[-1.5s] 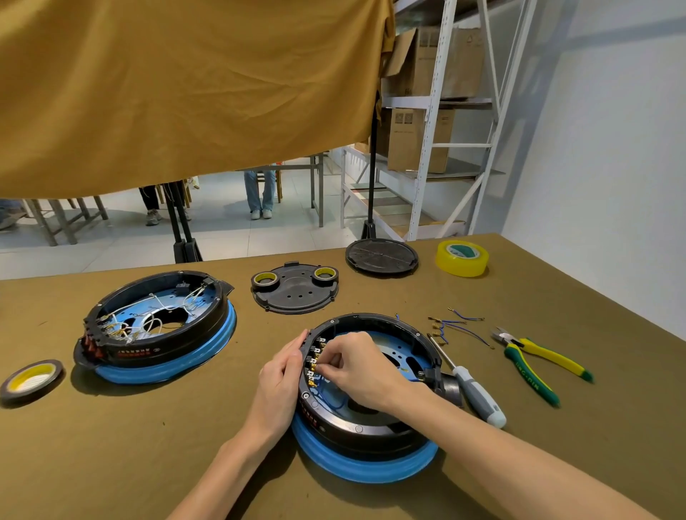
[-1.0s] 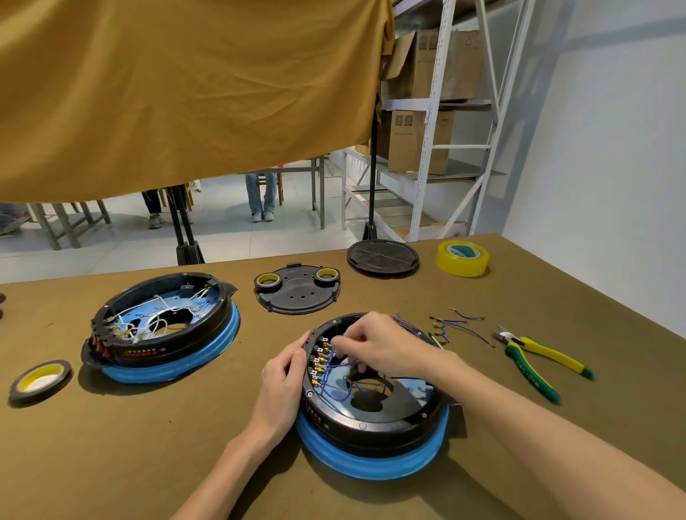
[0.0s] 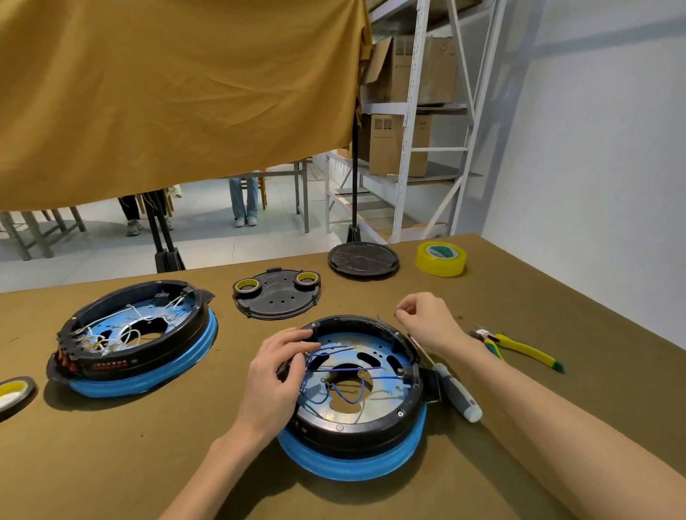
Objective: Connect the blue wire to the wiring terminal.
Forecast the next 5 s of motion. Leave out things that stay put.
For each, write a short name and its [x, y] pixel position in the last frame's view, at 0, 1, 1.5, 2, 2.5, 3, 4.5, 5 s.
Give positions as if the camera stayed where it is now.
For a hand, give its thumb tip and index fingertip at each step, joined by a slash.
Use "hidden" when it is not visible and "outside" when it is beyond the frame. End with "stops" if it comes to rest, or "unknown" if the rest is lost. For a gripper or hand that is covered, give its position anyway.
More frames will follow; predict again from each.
blue wire with metal terminals: [397, 326] [394, 292] [348, 325] [340, 349] [350, 351] [331, 372] [310, 385] [306, 386]
left hand: [301, 350]/[318, 343] [290, 357]/[314, 355] [310, 318]/[312, 303] [306, 318]/[319, 319] [318, 329]/[325, 320] [285, 335]/[295, 335] [275, 357]/[281, 337] [275, 359]/[279, 339]
right hand: [399, 309]/[394, 313] [383, 278]/[378, 286] [333, 317]/[324, 318] [325, 332]/[322, 339] [328, 330]/[326, 337] [307, 348]/[307, 356] [302, 379]/[306, 385] [300, 379]/[307, 383]

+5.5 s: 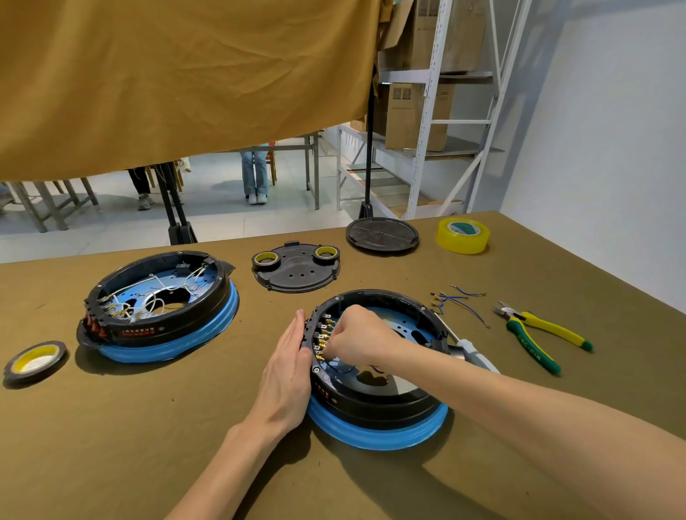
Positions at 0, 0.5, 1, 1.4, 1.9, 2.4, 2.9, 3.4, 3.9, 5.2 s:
blue wire with metal terminals: [332, 359] [334, 361] [333, 360] [334, 361] [353, 347] [353, 340] [354, 350] [356, 353] [354, 351] [380, 343]
left hand: [308, 342]/[298, 308] [306, 343]/[298, 308] [306, 342]/[302, 310] [307, 343]/[304, 310] [310, 339]/[305, 309] [309, 338]/[306, 309] [308, 340]/[303, 310] [307, 340]/[303, 310] [310, 340]/[305, 311] [407, 315]/[411, 318]
right hand: [329, 349]/[332, 349] [327, 350]/[335, 356] [323, 351]/[330, 354] [323, 350]/[328, 355] [328, 323]/[323, 325] [326, 318]/[326, 323] [328, 335]/[328, 341] [329, 330]/[331, 343] [328, 328]/[328, 340] [420, 300]/[413, 317]

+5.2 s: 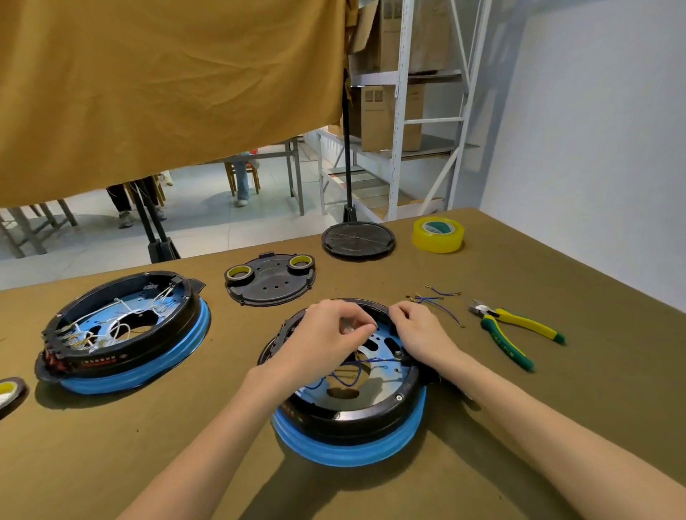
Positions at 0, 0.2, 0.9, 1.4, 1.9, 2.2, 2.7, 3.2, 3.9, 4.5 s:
green and yellow pliers: [508, 327] [508, 327] [508, 327] [508, 327] [508, 327] [508, 327] [509, 332] [464, 309] [441, 336] [435, 338]
blue wire with metal terminals: [347, 355] [374, 355] [387, 352] [389, 354] [386, 352] [389, 350] [387, 347] [388, 347] [383, 347] [382, 346]
left hand: [373, 324]/[377, 326] [383, 339]/[386, 340] [392, 345]/[396, 346] [395, 345]/[397, 345] [392, 349]/[396, 347] [395, 343]/[396, 346] [395, 345]/[397, 344] [392, 346]/[396, 344] [393, 342]/[399, 338] [393, 342]/[398, 339]
right hand: [391, 305]/[385, 323] [390, 304]/[382, 318] [390, 304]/[383, 316] [395, 303]/[393, 327] [395, 303]/[392, 327] [393, 301]/[396, 326] [473, 328]/[509, 317] [448, 311]/[457, 296] [428, 335]/[431, 311] [424, 330]/[441, 312]

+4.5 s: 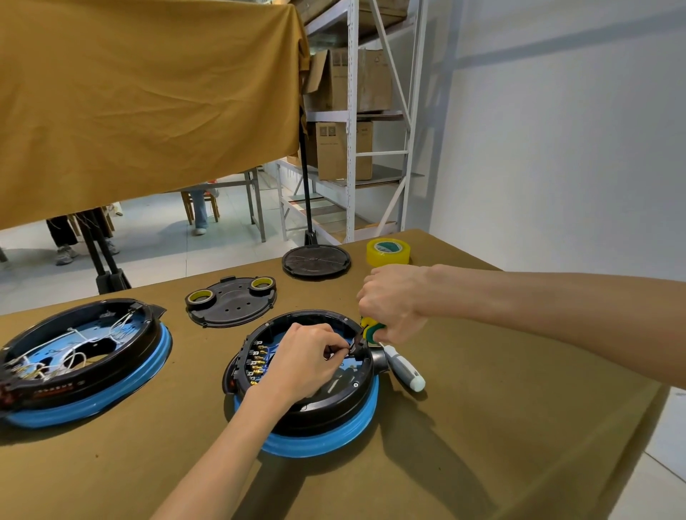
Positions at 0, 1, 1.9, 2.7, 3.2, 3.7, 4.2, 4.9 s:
green and yellow pliers: [371, 328] [370, 327] [407, 331] [384, 325] stops
blue wire with metal terminals: [338, 351] [338, 352] [342, 348] [300, 359] [298, 353] [301, 350] [294, 348] [294, 348]
blue wire with metal terminals: [377, 307] [377, 307] [377, 307] hidden hidden hidden hidden [359, 316]
left hand: [346, 346]/[351, 343] [347, 346]/[352, 343] [347, 347]/[353, 343] [250, 348]/[251, 325] [241, 355]/[248, 332] [242, 355]/[250, 332] stops
right hand: [371, 331]/[385, 316] [367, 328]/[381, 310] [395, 335]/[412, 326] [328, 345]/[330, 346] [331, 343]/[327, 347] [342, 340]/[339, 345] [344, 328]/[338, 331] [363, 315]/[355, 318]

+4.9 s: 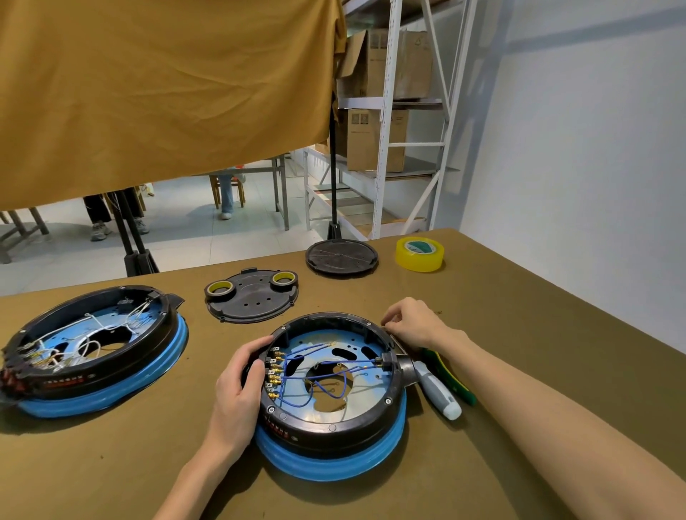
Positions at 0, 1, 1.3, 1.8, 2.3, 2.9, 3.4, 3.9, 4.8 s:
blue wire with metal terminals: [387, 325] [353, 305] [312, 334] [313, 347] [309, 355] [300, 374] [287, 390] stops
left hand: [260, 359]/[273, 337] [268, 344]/[272, 323] [289, 322]/[292, 316] [288, 332]/[294, 319] [297, 334]/[297, 331] [253, 334]/[263, 318] [254, 353]/[264, 340] [254, 352]/[264, 338] [258, 363]/[257, 336]
right hand: [391, 322]/[382, 325] [350, 301]/[342, 304] [321, 332]/[312, 336] [305, 331]/[301, 334] [303, 340]/[297, 342] [291, 364]/[294, 374] [277, 384]/[281, 393] stops

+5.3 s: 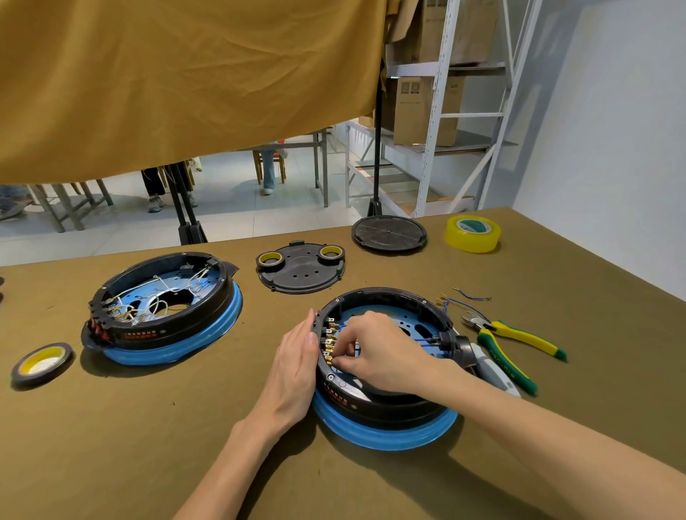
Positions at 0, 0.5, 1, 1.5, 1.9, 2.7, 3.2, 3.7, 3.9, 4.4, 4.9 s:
green and yellow pliers: [507, 342] [507, 342] [507, 342] [507, 342] [501, 345] [427, 322] [430, 324] [434, 324] [435, 325] [436, 325] [430, 323]
blue wire with metal terminals: [339, 363] [341, 363] [340, 344] [370, 341] [376, 343] [368, 329] [367, 334] [369, 336] [370, 336] [370, 335] [352, 335]
left hand: [314, 332]/[310, 307] [312, 332]/[312, 306] [333, 313]/[342, 307] [362, 299]/[372, 305] [379, 309]/[392, 311] [374, 297]/[385, 288] [376, 304]/[381, 295] [378, 305]/[382, 296] [377, 306]/[382, 298] [378, 306]/[382, 301] [366, 302]/[372, 294]
right hand: [329, 354]/[332, 360] [338, 355]/[344, 363] [345, 319]/[341, 318] [440, 287]/[451, 285] [474, 339]/[504, 333] [413, 337]/[417, 297] [419, 338]/[419, 299] [424, 337]/[424, 297] stops

